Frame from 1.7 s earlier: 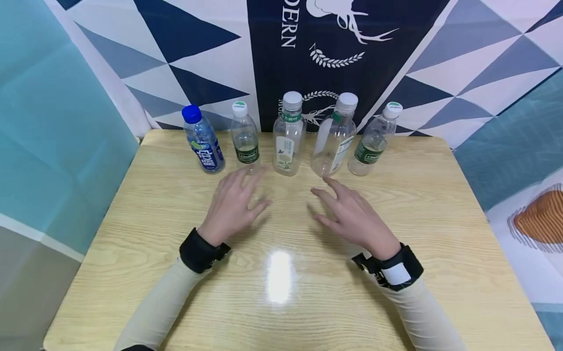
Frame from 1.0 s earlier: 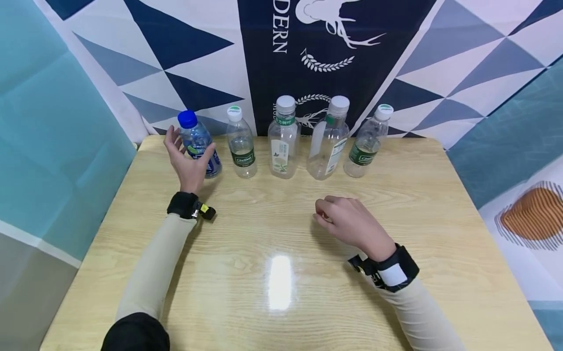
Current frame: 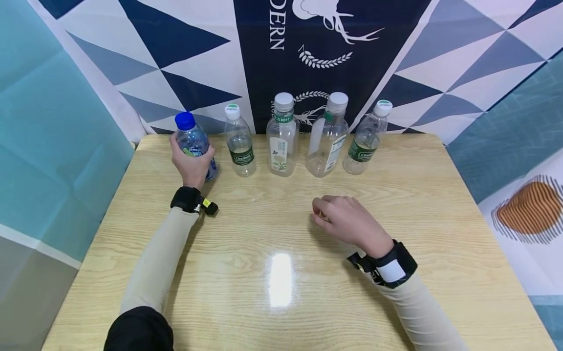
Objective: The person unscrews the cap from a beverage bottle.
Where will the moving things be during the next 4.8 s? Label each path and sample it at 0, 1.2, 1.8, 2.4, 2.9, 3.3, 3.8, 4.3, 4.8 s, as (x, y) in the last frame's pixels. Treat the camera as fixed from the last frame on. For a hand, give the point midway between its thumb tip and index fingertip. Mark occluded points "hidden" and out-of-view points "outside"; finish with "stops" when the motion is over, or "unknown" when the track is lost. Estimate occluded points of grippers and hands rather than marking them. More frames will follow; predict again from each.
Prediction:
blue-labeled drink bottle: (197, 150) (274, 202) (281, 204) (281, 207) stops
blue bottle cap: (185, 121) (309, 191) (328, 194) (329, 201) (328, 204) (328, 205) (329, 204) (327, 200) (330, 199)
left hand: (208, 136) (296, 200) (309, 202) (306, 202) (312, 209) (313, 215) (313, 210) (309, 205) (312, 209)
right hand: (325, 217) (326, 190) (335, 197) (344, 200) (345, 204) (345, 207) (346, 200) stops

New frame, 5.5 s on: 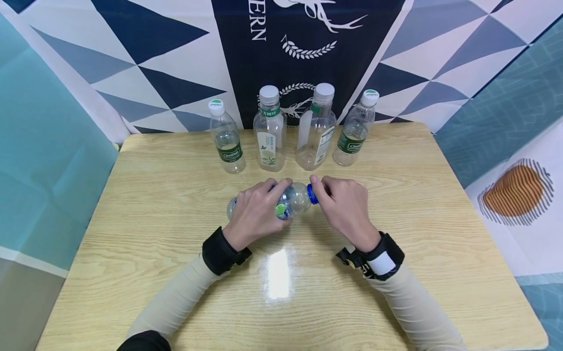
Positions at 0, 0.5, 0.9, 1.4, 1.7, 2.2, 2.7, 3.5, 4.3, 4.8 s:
right hand: (330, 191) (325, 187) (330, 190) (325, 189) (327, 189) (325, 190) (324, 184) (320, 185) stops

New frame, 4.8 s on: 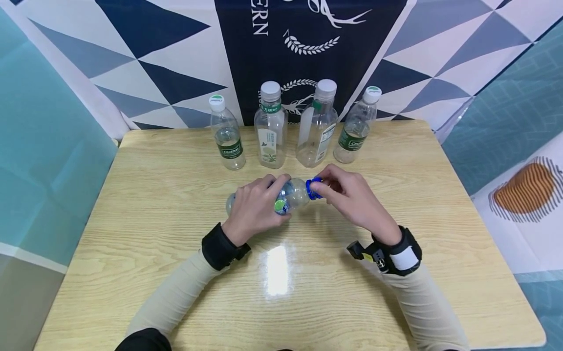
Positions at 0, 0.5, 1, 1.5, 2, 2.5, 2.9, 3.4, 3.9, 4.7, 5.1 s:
blue-labeled drink bottle: (268, 198) (268, 197) (268, 197) (270, 195) (270, 194) (269, 195) (268, 194) (266, 193) (240, 187) (186, 139) (188, 138)
blue bottle cap: (316, 187) (315, 187) (316, 186) (366, 164) (381, 185) (382, 192) stops
left hand: (298, 197) (298, 196) (298, 197) (297, 194) (296, 192) (296, 192) (295, 190) (292, 186) (259, 174) (198, 124) (199, 126)
right hand: (322, 185) (323, 183) (322, 188) (372, 166) (384, 187) (384, 193) (361, 184) (331, 201) (328, 199) (327, 205) (326, 205)

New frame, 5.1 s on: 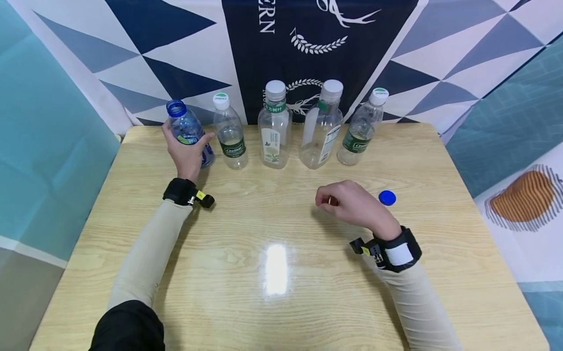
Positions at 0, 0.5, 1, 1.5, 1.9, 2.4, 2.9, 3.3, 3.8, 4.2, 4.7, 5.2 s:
clear water bottle with green label: (230, 136) (230, 136) (230, 136) (230, 136) (231, 132) (230, 132) (236, 153) (260, 179) (279, 194) (277, 197) (277, 196) (280, 201)
white bottle cap with green logo: (221, 100) (221, 100) (221, 100) (221, 100) (223, 97) (222, 98) (243, 113) (290, 149) (326, 175) (327, 187) stops
left hand: (202, 123) (201, 126) (196, 140) (238, 142) (243, 120) (242, 121) (252, 140) (278, 172) (300, 188) (297, 188) (296, 187) (304, 198)
right hand: (329, 207) (328, 207) (330, 204) (330, 205) (332, 204) (331, 205) (330, 204) (322, 196) (335, 180) (341, 182) (345, 183) (344, 187)

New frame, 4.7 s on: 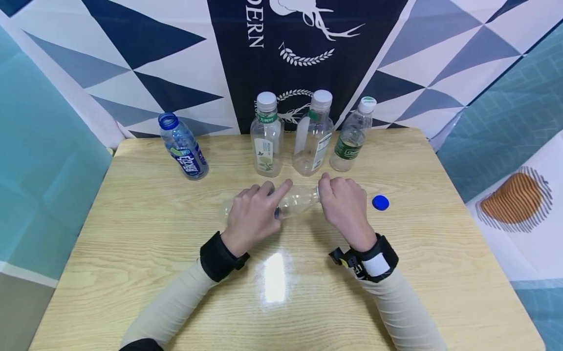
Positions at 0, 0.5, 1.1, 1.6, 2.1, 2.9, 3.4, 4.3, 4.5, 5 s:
left hand: (290, 195) (298, 205) (290, 197) (300, 206) (292, 197) (297, 203) (298, 205) (296, 201) stops
right hand: (337, 189) (337, 193) (335, 189) (336, 194) (337, 188) (339, 190) (338, 191) (338, 189) (335, 187) (329, 180)

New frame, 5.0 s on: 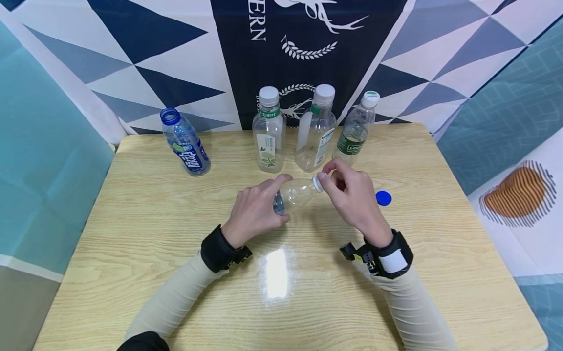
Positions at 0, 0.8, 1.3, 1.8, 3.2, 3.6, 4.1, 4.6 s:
clear water bottle with green label: (274, 201) (273, 200) (275, 201) (274, 201) (273, 197) (273, 198) (263, 187) (260, 186)
white bottle cap with green logo: (322, 181) (321, 179) (323, 181) (322, 180) (367, 194) (365, 194) hidden hidden
left hand: (298, 197) (298, 196) (298, 196) (298, 195) (296, 192) (295, 191) (286, 182) (282, 179)
right hand: (331, 175) (331, 176) (332, 173) (331, 179) (373, 198) (368, 196) (340, 188) (331, 196)

